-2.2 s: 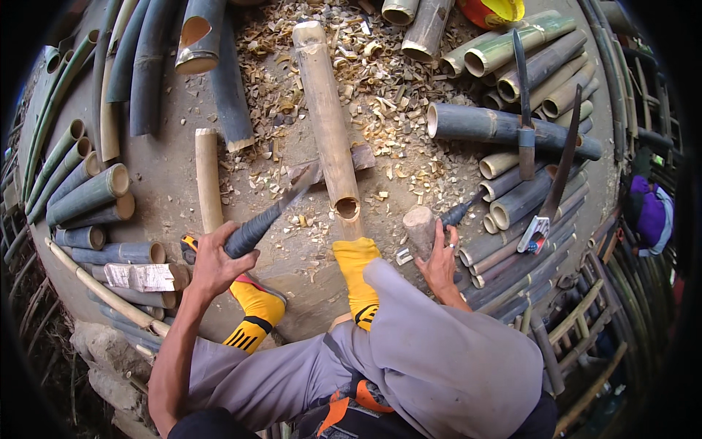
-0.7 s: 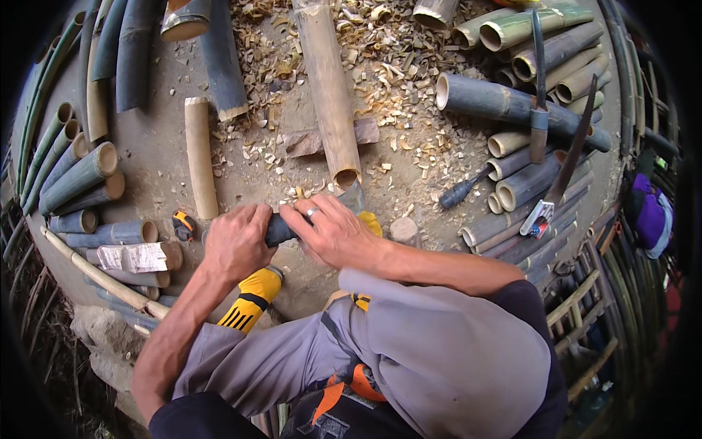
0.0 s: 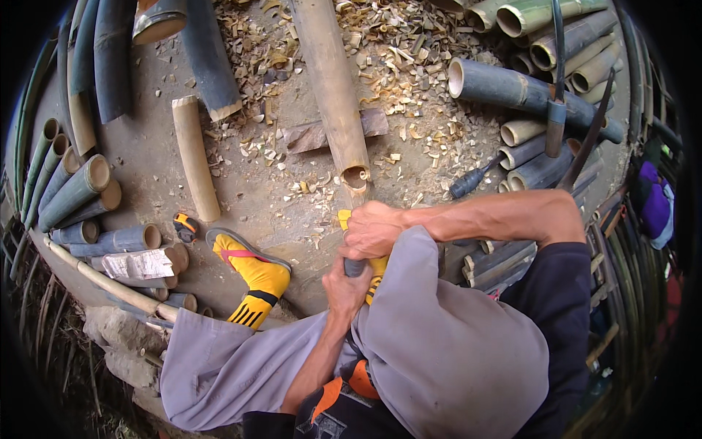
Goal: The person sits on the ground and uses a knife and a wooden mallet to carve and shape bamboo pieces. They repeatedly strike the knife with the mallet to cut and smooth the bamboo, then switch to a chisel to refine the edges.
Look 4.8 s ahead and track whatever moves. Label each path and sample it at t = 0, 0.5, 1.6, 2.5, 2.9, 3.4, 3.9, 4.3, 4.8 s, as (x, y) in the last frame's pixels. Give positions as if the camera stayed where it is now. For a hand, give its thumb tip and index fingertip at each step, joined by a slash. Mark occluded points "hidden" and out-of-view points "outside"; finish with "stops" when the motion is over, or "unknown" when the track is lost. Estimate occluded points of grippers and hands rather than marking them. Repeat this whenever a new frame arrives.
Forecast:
curved knife with dark wrapped handle: (354, 252) (294, 182) (344, 262) (290, 226) (301, 169) (351, 260) (287, 201) (301, 206) (563, 1)
left hand: (359, 266)/(344, 251) (273, 186)/(271, 175) (353, 265)/(340, 252) (286, 229)/(280, 216) (265, 157)/(268, 153) (360, 263)/(343, 250) (271, 211)/(266, 197) (295, 233)/(278, 231) (372, 215)/(361, 169)
right hand: (346, 249)/(344, 246) (306, 194)/(301, 172) (352, 243)/(346, 241) (316, 211)/(299, 203) (307, 187)/(302, 156) (352, 244)/(351, 244) (310, 198)/(298, 186) (345, 212)/(346, 175) (545, 4)/(564, 5)

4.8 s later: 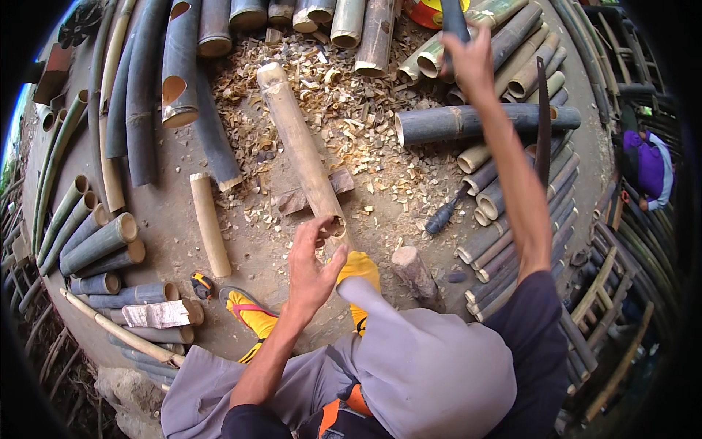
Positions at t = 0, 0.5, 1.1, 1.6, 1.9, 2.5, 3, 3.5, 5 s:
curved knife with dark wrapped handle: (454, 22) (438, 136) (385, 230) (385, 241) (267, 192) (364, 253) (381, 243) (356, 216) (372, 254)
left hand: (345, 250)/(329, 215) (356, 258)/(357, 228) (372, 222)/(378, 220) (372, 226)/(380, 233) (239, 175)/(259, 174) (353, 240)/(362, 246) (373, 237)/(376, 240) (340, 220)/(354, 210) (360, 238)/(373, 246)
right hand: (439, 35)/(460, 25) (424, 182)/(424, 170) (414, 232)/(410, 220) (400, 248)/(401, 235) (306, 200)/(305, 180) (379, 270)/(384, 252) (396, 254)/(399, 242) (375, 202)/(370, 193) (394, 265)/(389, 255)

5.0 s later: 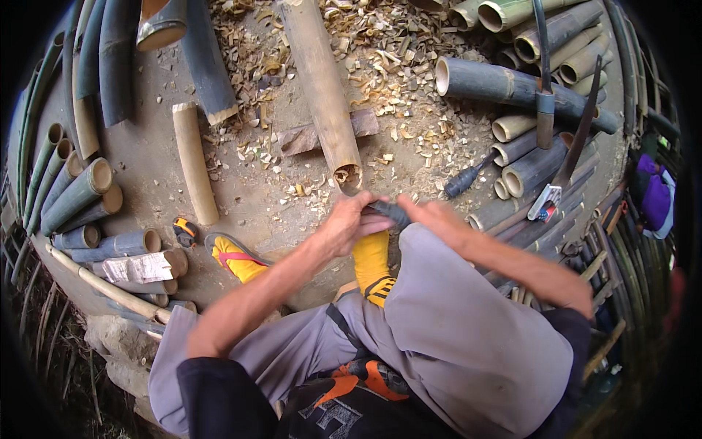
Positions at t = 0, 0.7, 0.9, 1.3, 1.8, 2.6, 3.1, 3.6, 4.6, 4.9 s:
curved knife with dark wrapped handle: (386, 211) (373, 226) (372, 219) (374, 153) (371, 152) (295, 233) (294, 231) (292, 228) (302, 238) (351, 258)
left hand: (374, 191)/(387, 201) (366, 203)/(375, 220) (370, 202)/(376, 216) (348, 168)/(366, 154) (381, 217)/(372, 180) (287, 249)/(281, 233) (276, 244)/(272, 227) (274, 239)/(270, 226) (297, 256)/(286, 241) (364, 267)/(348, 255)
right hand: (409, 227)/(404, 215) (388, 256)/(391, 235) (387, 254)/(395, 230) (385, 147)/(384, 140) (373, 210)/(385, 168) (310, 242)/(300, 223) (310, 238)/(296, 220) (308, 237)/(294, 215) (316, 236)/(313, 232) (363, 247)/(355, 242)

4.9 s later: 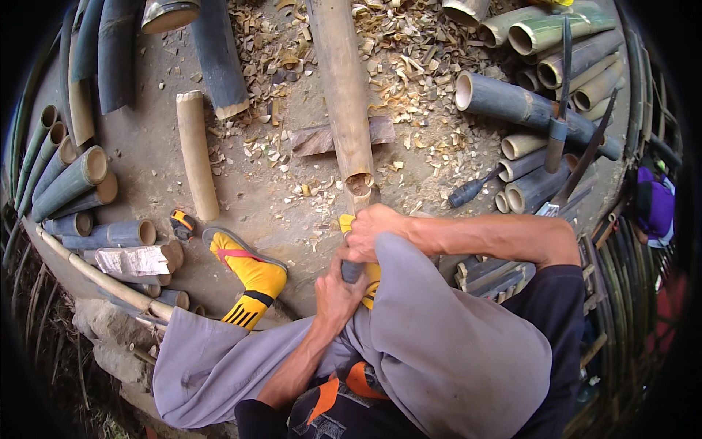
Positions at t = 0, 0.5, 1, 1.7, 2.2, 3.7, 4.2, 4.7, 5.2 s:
curved knife with dark wrapped handle: (352, 261) (429, 206) (406, 206) (402, 209) (382, 176) (339, 241) (407, 202) (373, 227) (378, 228)
left hand: (365, 271)/(349, 258) (411, 255)/(405, 210) (394, 196)/(407, 200) (386, 190)/(403, 196) (406, 241)/(387, 193) (352, 273)/(335, 258) (394, 192)/(420, 187) (376, 208)/(381, 228) (375, 210)/(379, 228)
right hand: (365, 252)/(358, 246) (427, 221)/(422, 178) (428, 218)/(399, 193) (413, 218)/(389, 199) (378, 224)/(391, 162) (373, 261)/(355, 245) (435, 202)/(404, 179) (376, 244)/(377, 218) (377, 240)/(379, 217)

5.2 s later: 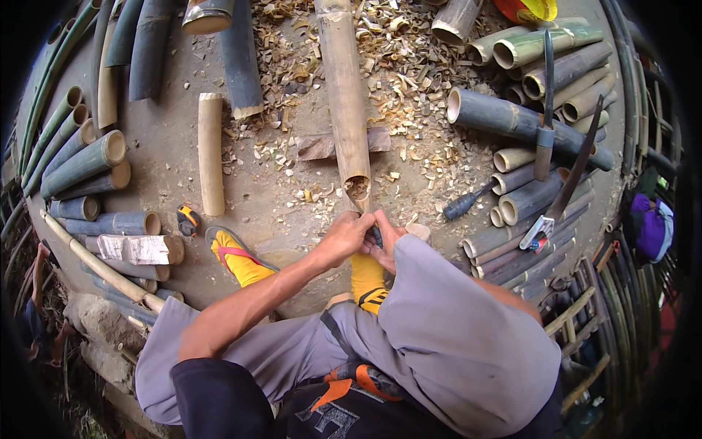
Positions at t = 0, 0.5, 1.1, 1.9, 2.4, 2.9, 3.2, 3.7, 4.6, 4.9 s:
curved knife with dark wrapped handle: (374, 232) (412, 89) (413, 91) (413, 91) (413, 91) (413, 91) (413, 91) (413, 91) (413, 91) (411, 75)
short pale bamboo tube: (211, 155) (211, 149) (299, 169) (372, 204) (390, 241) (385, 246) (381, 252) (373, 237) (382, 239) (382, 239)
left hand: (372, 216)/(376, 236) (225, 163)/(198, 148) (318, 177)/(308, 153) (421, 217)/(377, 173) (435, 272)/(436, 264) (432, 259)/(418, 257) (431, 249)/(420, 240) (429, 241)/(418, 217) (355, 213)/(345, 175) (350, 211)/(343, 176)
right hand: (374, 247)/(377, 226) (409, 110)/(429, 74) (340, 233)/(342, 192) (381, 215)/(401, 185) (370, 220)/(376, 191) (382, 216)/(377, 191) (398, 321)/(401, 259) (446, 272)/(453, 188) (428, 119)/(438, 97) (402, 117)/(416, 79)

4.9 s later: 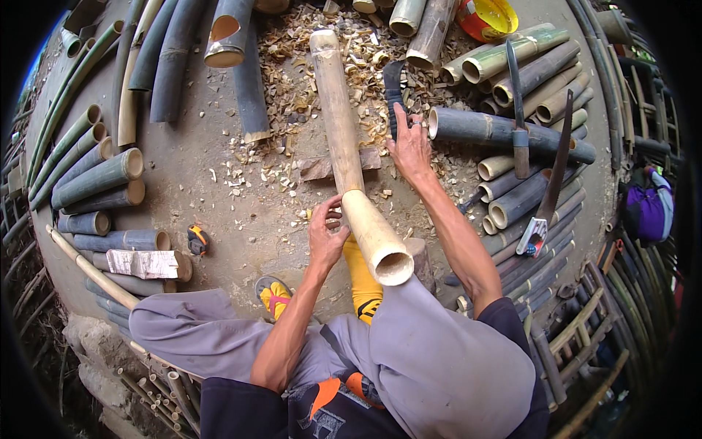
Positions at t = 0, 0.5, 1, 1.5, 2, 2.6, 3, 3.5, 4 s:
curved knife with dark wrapped handle: (395, 101) (482, 78) (497, 61) (403, 222) (386, 217) (388, 213) (396, 190) (397, 205) (372, 182)
short pale bamboo tube: (374, 235) (370, 240) (369, 239) (291, 197) (259, 171) stops
left hand: (349, 227)/(341, 195) (372, 236)/(354, 203) (404, 253)/(400, 227) (306, 208)/(270, 182) (378, 203)/(383, 214) (388, 202)/(396, 208) (358, 201)/(371, 190) (367, 202)/(381, 197) (394, 234)/(386, 213)
right hand: (390, 140)/(400, 105) (464, 93)/(489, 85) (478, 76)/(487, 60) (399, 244)/(401, 212) (393, 234)/(384, 204) (398, 228)/(392, 204) (386, 205)/(378, 194) (390, 211)/(385, 197) (395, 212)/(396, 172)

